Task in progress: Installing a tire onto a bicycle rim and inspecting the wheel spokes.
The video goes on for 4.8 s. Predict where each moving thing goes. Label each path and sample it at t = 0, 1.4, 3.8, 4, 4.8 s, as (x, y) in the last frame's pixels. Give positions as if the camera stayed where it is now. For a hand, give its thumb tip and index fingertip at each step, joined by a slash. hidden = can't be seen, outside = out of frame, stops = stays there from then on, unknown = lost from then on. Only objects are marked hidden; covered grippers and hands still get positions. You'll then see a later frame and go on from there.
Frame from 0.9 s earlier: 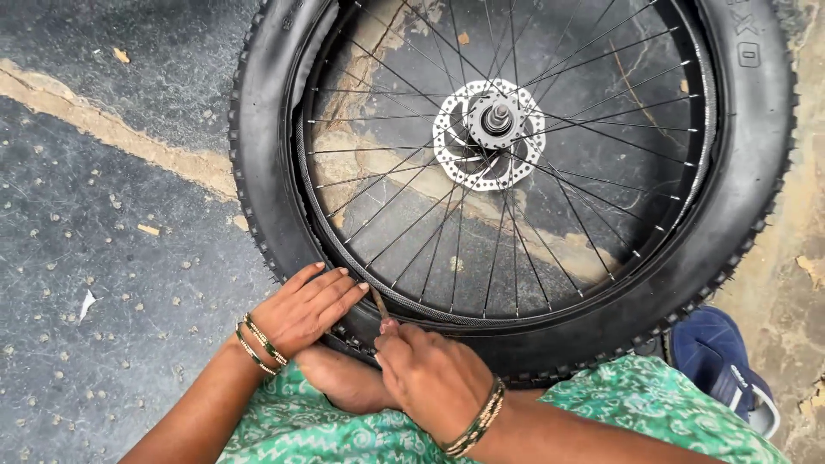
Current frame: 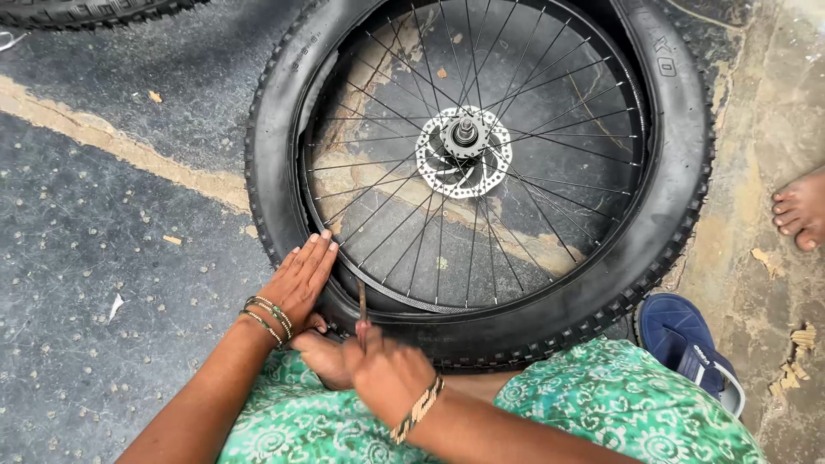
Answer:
fat-tire bicycle wheel with disc rotor: (474, 155) (456, 153) (495, 32) stops
screwdriver with reddish handle: (362, 320) (451, 381) hidden hidden hidden
left hand: (316, 327)/(337, 242) (298, 290)/(308, 237) outside (80, 445)/(82, 450) outside
right hand: (359, 353)/(359, 338) (483, 426)/(473, 398) unknown

